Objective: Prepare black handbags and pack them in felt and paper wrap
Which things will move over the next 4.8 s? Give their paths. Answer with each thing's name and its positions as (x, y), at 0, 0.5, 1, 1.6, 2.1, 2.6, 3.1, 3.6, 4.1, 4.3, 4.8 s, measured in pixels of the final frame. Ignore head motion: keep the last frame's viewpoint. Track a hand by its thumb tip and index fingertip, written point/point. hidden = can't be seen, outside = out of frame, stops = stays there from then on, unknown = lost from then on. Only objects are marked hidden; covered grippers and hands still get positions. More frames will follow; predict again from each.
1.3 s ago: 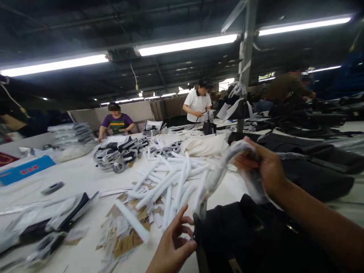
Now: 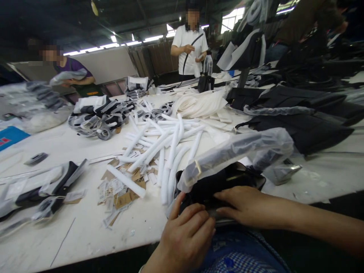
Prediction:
black handbag with plastic-wrapped handle: (219, 193) (217, 187) (217, 183) (215, 180) (214, 180) (212, 180) (209, 183) stops
left hand: (211, 226)/(216, 222) (202, 220)/(212, 221) (204, 211)/(213, 211) (208, 205)/(218, 207) (206, 200)/(218, 199) (227, 198)/(220, 185) (201, 191)/(209, 184) (207, 186)/(212, 188) (209, 182)/(207, 190) (211, 182)/(207, 188) (211, 187)/(213, 193)
right hand: (218, 211)/(213, 203) (215, 203)/(215, 195) (220, 202)/(208, 189) (219, 186)/(214, 190) (217, 183)/(213, 186) (222, 178)/(206, 186) (219, 197)/(202, 192) (215, 196)/(212, 205) (214, 196)/(207, 199) (214, 195)/(209, 201) (220, 192)/(204, 196)

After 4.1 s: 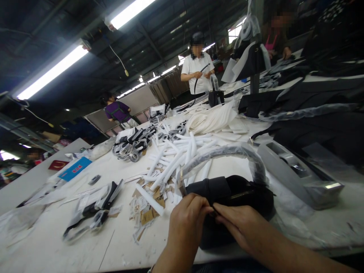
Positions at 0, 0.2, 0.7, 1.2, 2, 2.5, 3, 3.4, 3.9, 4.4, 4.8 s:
black handbag with plastic-wrapped handle: (229, 206) (229, 206) (228, 204) (228, 205) (232, 211) (232, 210) (233, 211) (233, 211) (234, 212) (234, 214) (236, 219)
left hand: (208, 203)/(208, 211) (208, 203)/(208, 209) (207, 208)/(209, 214) (211, 220)/(213, 214) (202, 231)/(209, 227) (203, 229)/(210, 229) (198, 227)/(206, 231) (195, 225)/(202, 230) (212, 236)/(208, 230) (203, 231)/(207, 238) (190, 211)/(194, 214)
right hand: (217, 218)/(211, 221) (216, 217)/(213, 223) (213, 213)/(203, 216) (210, 206)/(200, 206) (208, 215)/(201, 216) (208, 215)/(201, 216) (208, 215)/(199, 214) (208, 217)/(198, 218) (208, 218)/(196, 219) (209, 224)/(197, 223) (210, 233)/(195, 225)

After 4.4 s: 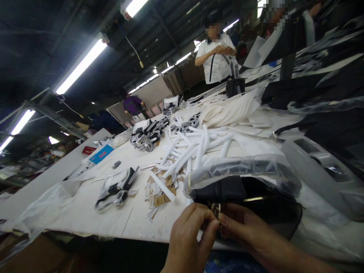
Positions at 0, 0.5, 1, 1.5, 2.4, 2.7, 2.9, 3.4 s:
black handbag with plastic-wrapped handle: (246, 210) (249, 215) (243, 206) (246, 207) (235, 196) stops
left hand: (212, 220)/(216, 227) (200, 201)/(204, 204) unknown
right hand: (218, 215)/(206, 213) (219, 224)/(205, 214) (226, 205)/(215, 198) (255, 230)/(243, 219) (253, 212)/(233, 187) (258, 208)/(234, 192) (266, 222)/(237, 190) (258, 221)/(238, 202)

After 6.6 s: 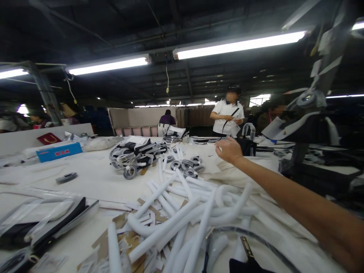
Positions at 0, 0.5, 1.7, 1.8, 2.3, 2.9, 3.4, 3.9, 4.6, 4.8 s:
black handbag with plastic-wrapped handle: (253, 265) hidden outside stops
thin white wrapping sheet: (227, 155) (249, 239) outside outside outside outside outside outside outside outside
right hand: (214, 149)/(216, 146) outside unknown

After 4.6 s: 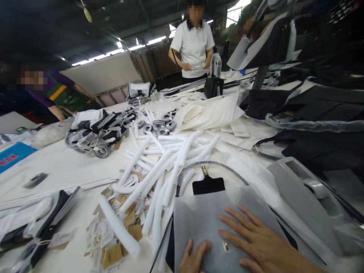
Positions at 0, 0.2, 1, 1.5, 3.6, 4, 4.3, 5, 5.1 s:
black handbag with plastic-wrapped handle: (222, 227) (222, 227) (211, 204) (213, 213) (219, 230) stops
thin white wrapping sheet: (226, 231) (221, 221) (205, 194) (212, 198) outside stops
small white felt pad: hidden hidden hidden hidden hidden (221, 239) (211, 238) (220, 238) (218, 240)

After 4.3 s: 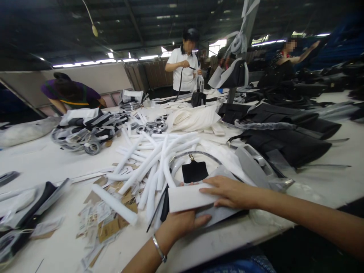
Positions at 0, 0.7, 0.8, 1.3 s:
right hand: (217, 206)/(201, 190) (224, 199)/(208, 194) (228, 201)/(207, 198) (219, 207)/(204, 201)

